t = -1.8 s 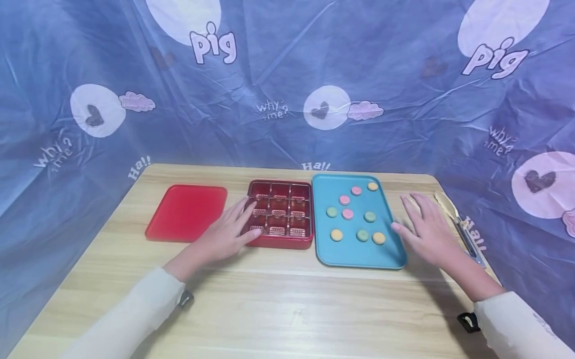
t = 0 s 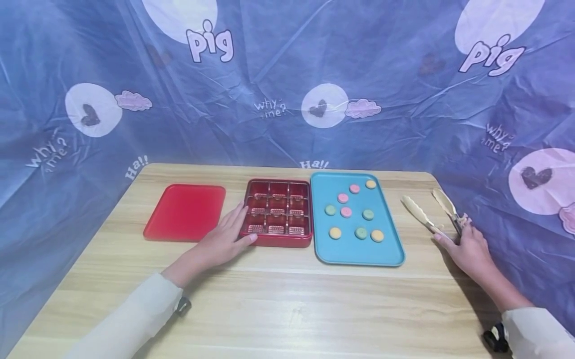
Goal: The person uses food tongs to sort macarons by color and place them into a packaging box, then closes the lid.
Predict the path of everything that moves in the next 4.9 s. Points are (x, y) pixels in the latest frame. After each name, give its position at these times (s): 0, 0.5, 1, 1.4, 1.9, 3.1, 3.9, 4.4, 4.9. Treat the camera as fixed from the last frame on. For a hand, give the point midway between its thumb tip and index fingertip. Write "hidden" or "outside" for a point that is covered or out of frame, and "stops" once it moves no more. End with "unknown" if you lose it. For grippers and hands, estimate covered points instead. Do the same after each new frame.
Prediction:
food tongs with cream tips: (447, 228) (447, 227) (445, 227) (445, 227) (442, 227) (413, 226) (411, 227) (406, 223) (383, 214)
green macaron: (367, 213) (367, 213) (367, 213) (367, 213) (367, 213) (367, 213) (368, 213) (364, 209) (338, 200)
right hand: (463, 228) (463, 230) (463, 231) (458, 231) (455, 230) (430, 231) (429, 232) (425, 227) (398, 217)

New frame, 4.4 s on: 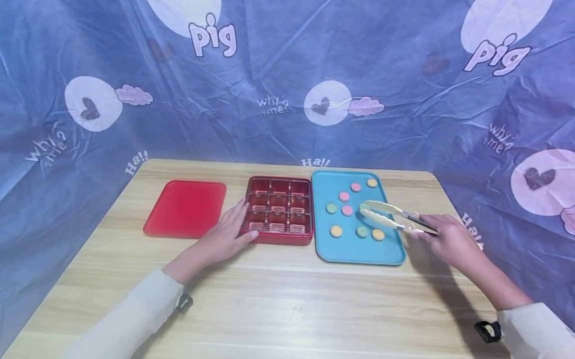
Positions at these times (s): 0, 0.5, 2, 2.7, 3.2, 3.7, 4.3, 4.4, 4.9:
food tongs with cream tips: (408, 222) (386, 213) (301, 217) (296, 215) (299, 213) (326, 209) (371, 214) (373, 216) (377, 226)
green macaron: (365, 207) (339, 199) (256, 216) (254, 226) stops
right hand: (427, 227) (400, 216) (311, 219) (306, 218) (310, 215) (337, 210) (383, 217) (385, 220) (389, 228)

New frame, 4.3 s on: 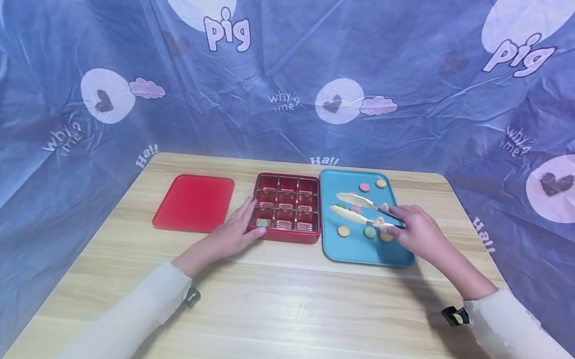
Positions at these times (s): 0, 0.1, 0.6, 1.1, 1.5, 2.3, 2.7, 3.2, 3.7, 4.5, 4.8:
food tongs with cream tips: (381, 214) (383, 217) (386, 227) (384, 223) (382, 219) (381, 220) (381, 216) (375, 205) (345, 203) (313, 201) (309, 201)
green macaron: (339, 207) (339, 207) (339, 207) (339, 207) (339, 207) (338, 207) (338, 201) (326, 190) (298, 191) (269, 196) (266, 197)
right hand: (393, 218) (395, 221) (399, 230) (396, 226) (394, 223) (394, 224) (395, 219) (387, 209) (357, 205) (322, 203) (319, 202)

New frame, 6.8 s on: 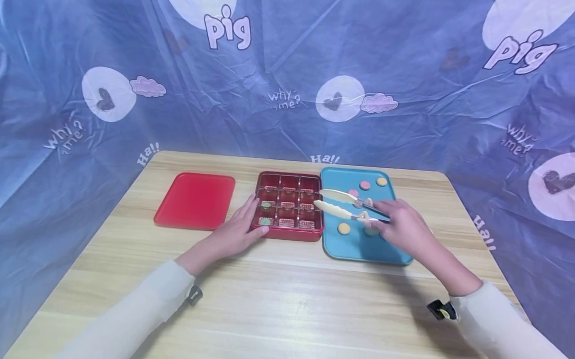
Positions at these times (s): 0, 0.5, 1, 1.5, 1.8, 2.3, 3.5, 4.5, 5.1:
food tongs with cream tips: (365, 209) (394, 224) (414, 236) (419, 239) (420, 237) (421, 237) (409, 223) (356, 196) (330, 187)
green macaron: (370, 230) (370, 230) (370, 230) (370, 230) (370, 230) (372, 229) (360, 213) (310, 191) (287, 182)
right hand: (377, 213) (407, 228) (429, 240) (435, 244) (435, 243) (437, 243) (425, 227) (368, 199) (339, 189)

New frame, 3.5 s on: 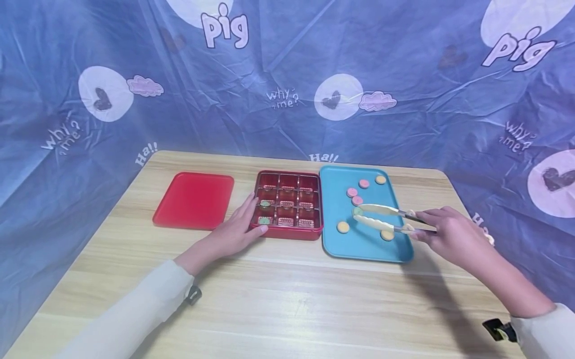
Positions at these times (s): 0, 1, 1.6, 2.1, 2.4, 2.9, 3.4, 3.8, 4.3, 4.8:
food tongs with cream tips: (408, 221) (355, 195) (328, 186) (313, 181) (309, 180) (307, 180) (308, 181) (316, 182) (346, 186) (380, 194)
green macaron: (358, 211) (308, 190) (286, 181) (274, 177) (271, 177) (270, 180) (270, 187) stops
right hand: (423, 225) (367, 197) (338, 187) (323, 181) (318, 180) (316, 180) (317, 180) (325, 183) (358, 187) (393, 198)

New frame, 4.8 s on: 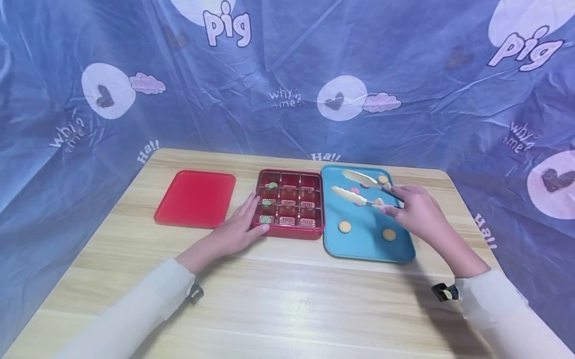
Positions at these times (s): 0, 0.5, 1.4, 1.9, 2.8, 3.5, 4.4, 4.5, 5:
food tongs with cream tips: (382, 194) (402, 212) (402, 218) (402, 218) (401, 213) (379, 212) (346, 220) (344, 220) (340, 221)
pink macaron: hidden (359, 200) (359, 200) (358, 201) (355, 194) (331, 193) (296, 208) (293, 210) (288, 211)
right hand: (395, 198) (414, 214) (414, 222) (414, 222) (414, 218) (392, 217) (358, 224) (355, 224) (349, 223)

